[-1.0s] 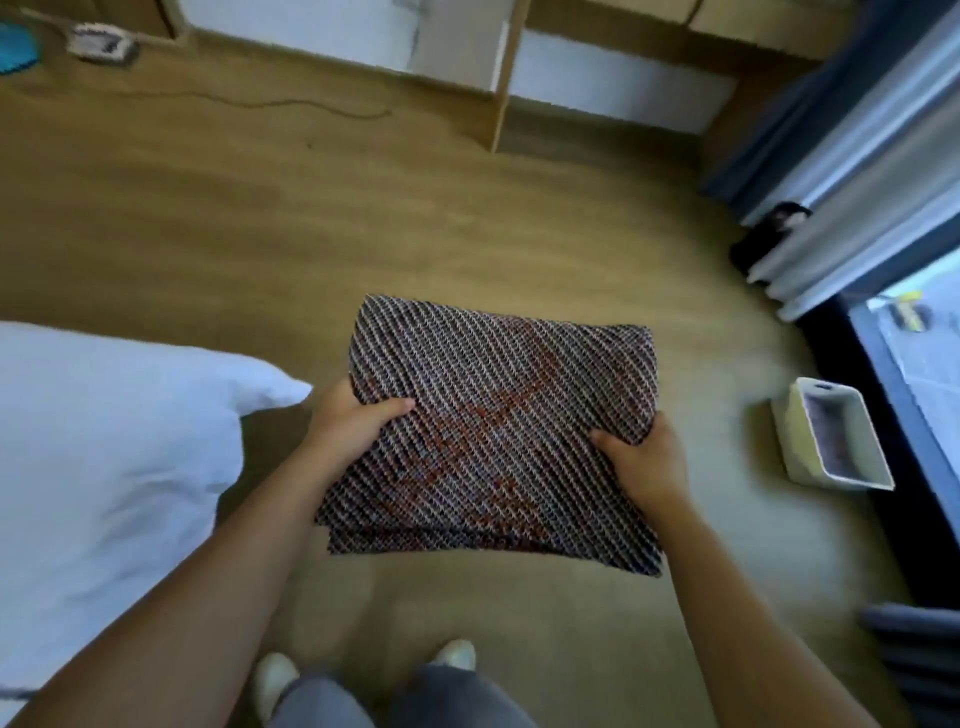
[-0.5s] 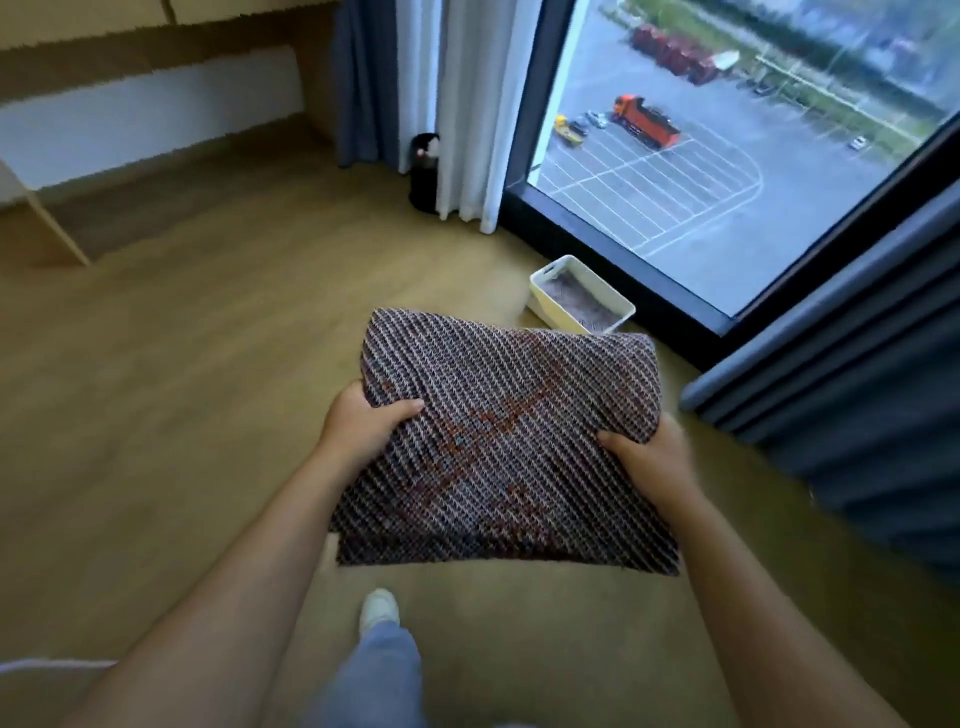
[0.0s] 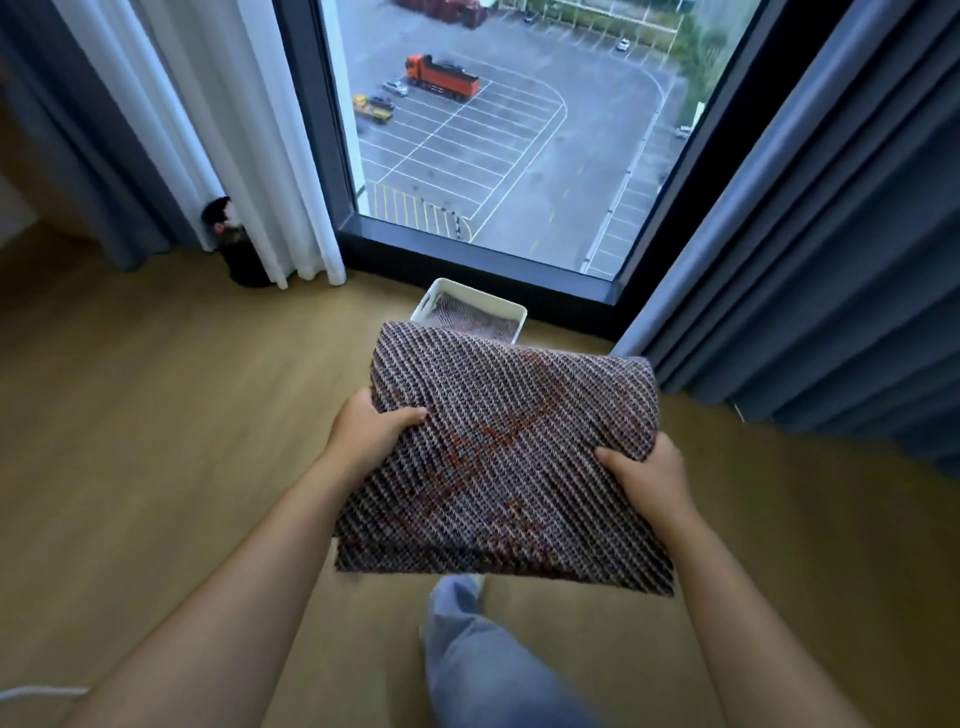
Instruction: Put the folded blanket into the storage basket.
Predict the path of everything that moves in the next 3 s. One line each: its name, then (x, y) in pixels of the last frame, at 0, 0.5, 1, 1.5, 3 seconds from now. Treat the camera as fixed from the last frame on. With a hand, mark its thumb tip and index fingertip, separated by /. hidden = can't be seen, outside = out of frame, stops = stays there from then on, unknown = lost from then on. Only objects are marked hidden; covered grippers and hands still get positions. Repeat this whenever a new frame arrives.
folded woven multicolor blanket: (510, 456) (498, 284) (502, 239) (495, 290) (470, 314)
left hand: (427, 404)/(403, 395) (440, 245)/(424, 242) (459, 220)/(453, 220) (459, 278)/(455, 277) (452, 330)/(456, 310)
right hand: (595, 449)/(622, 435) (558, 279)/(573, 277) (541, 250)/(556, 252) (524, 301)/(536, 302) (475, 334)/(487, 311)

